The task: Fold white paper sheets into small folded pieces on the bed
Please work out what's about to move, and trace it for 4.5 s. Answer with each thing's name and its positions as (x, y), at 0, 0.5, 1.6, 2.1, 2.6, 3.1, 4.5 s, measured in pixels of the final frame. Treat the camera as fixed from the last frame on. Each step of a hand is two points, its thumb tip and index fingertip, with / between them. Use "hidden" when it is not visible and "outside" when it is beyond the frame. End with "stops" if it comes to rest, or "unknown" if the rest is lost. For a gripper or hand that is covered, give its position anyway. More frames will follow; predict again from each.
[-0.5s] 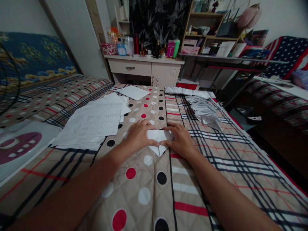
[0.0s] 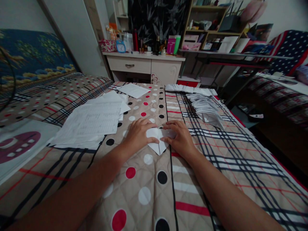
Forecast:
white folded paper: (158, 138) (159, 140) (159, 140) (159, 138) (158, 133) (154, 132) (159, 130)
left hand: (158, 142)/(157, 128) (158, 139)/(157, 132) (149, 145)/(157, 143) (155, 142)/(150, 126) (154, 134)/(147, 122) (157, 133)/(151, 127) (161, 138)/(157, 139)
right hand: (162, 138)/(163, 129) (164, 137)/(162, 132) (171, 141)/(163, 141) (167, 139)/(170, 123) (166, 137)/(169, 124) (162, 137)/(167, 129) (161, 136)/(162, 135)

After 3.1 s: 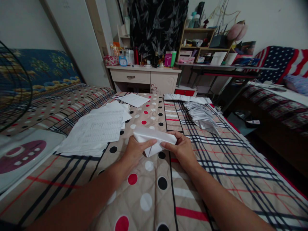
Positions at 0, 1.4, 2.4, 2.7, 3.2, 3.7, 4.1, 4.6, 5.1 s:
left hand: (157, 140)/(152, 134) (161, 145)/(157, 146) (158, 140)/(154, 138) (149, 132)/(145, 135) (144, 130)/(142, 136) (138, 136)/(147, 135) (145, 143)/(148, 146) (148, 144)/(151, 144) (149, 136)/(148, 140)
right hand: (161, 143)/(166, 136) (160, 142)/(161, 142) (156, 147)/(159, 149) (161, 146)/(165, 148) (169, 139)/(170, 140) (178, 138)/(172, 140) (175, 144)/(166, 147) (167, 143)/(164, 144) (167, 138)/(168, 137)

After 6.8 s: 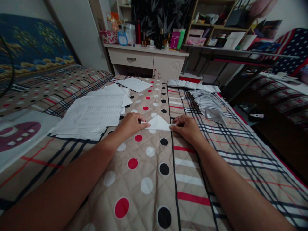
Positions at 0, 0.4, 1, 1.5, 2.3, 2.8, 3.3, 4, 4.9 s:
white folded paper: (158, 124) (158, 124) (158, 124) (159, 121) (157, 119) (159, 123) (157, 128) (158, 136) (153, 126)
left hand: (150, 125)/(145, 124) (150, 126)/(144, 124) (150, 127)/(144, 123) (150, 122)/(145, 115) (147, 116)/(145, 117) (155, 117)/(152, 116) (155, 120)/(155, 120) (161, 127)/(159, 127) (142, 106)/(143, 116)
right hand: (171, 127)/(175, 128) (171, 127)/(176, 129) (171, 129)/(172, 121) (172, 124)/(172, 121) (173, 122)/(171, 120) (175, 120)/(173, 120) (170, 124)/(170, 126) (163, 128)/(162, 130) (166, 121)/(172, 131)

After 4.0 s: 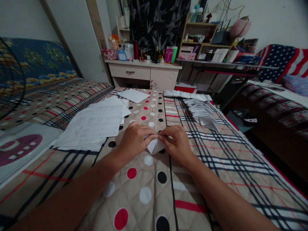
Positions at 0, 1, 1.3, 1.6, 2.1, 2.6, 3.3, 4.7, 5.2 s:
white folded paper: (155, 144) (150, 135) (147, 132) (149, 137) (155, 128) (153, 137) (154, 137) (160, 139) (160, 132)
left hand: (157, 136)/(156, 136) (139, 117)/(141, 126) (160, 137)/(154, 133) (145, 122)/(141, 126) (154, 129)/(153, 129) (153, 128)/(152, 135) (153, 130)/(153, 137) (154, 139)/(158, 137) (156, 140)/(157, 142)
right hand: (159, 137)/(159, 139) (162, 131)/(168, 139) (158, 134)/(161, 141) (158, 137)/(161, 142) (165, 131)/(165, 138) (158, 137)/(159, 148) (159, 140)/(160, 147) (165, 136)/(168, 142) (167, 134)/(173, 142)

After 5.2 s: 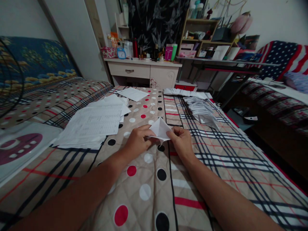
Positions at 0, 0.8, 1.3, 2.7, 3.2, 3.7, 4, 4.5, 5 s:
white folded paper: (160, 130) (158, 134) (156, 139) (157, 143) (158, 145) (153, 137) (153, 140) (159, 144) (160, 147)
left hand: (156, 138)/(157, 140) (159, 134)/(156, 135) (154, 127)/(156, 131) (155, 130)/(156, 131) (157, 135)/(161, 134) (157, 131)/(154, 129) (153, 128)/(152, 129) (155, 134)/(159, 130) (158, 137)/(163, 135)
right hand: (167, 131)/(173, 140) (162, 131)/(163, 136) (160, 133)/(160, 139) (159, 133)/(165, 143) (158, 134)/(167, 143) (156, 138)/(159, 139) (157, 137)/(158, 140) (162, 132)/(165, 140) (159, 135)/(163, 139)

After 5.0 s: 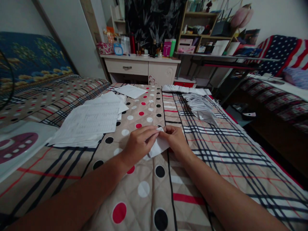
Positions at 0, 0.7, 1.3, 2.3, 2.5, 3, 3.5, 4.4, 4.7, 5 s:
white folded paper: (158, 144) (151, 126) (151, 128) (153, 142) (154, 141) (154, 142) (153, 135) (154, 132) stops
left hand: (156, 134)/(161, 132) (153, 129)/(153, 129) (156, 129)/(149, 120) (154, 129)/(157, 129) (156, 131)/(158, 131) (157, 132)/(154, 128) (152, 127)/(150, 129) (156, 142)/(152, 122) (157, 146)/(152, 121) (155, 144)/(152, 121)
right hand: (157, 132)/(161, 136) (166, 123)/(165, 128) (156, 131)/(156, 129) (156, 130)/(162, 140) (158, 131)/(161, 138) (160, 128)/(161, 136) (157, 129)/(159, 132) (158, 138)/(160, 127) (157, 140)/(161, 126) (162, 137)/(163, 128)

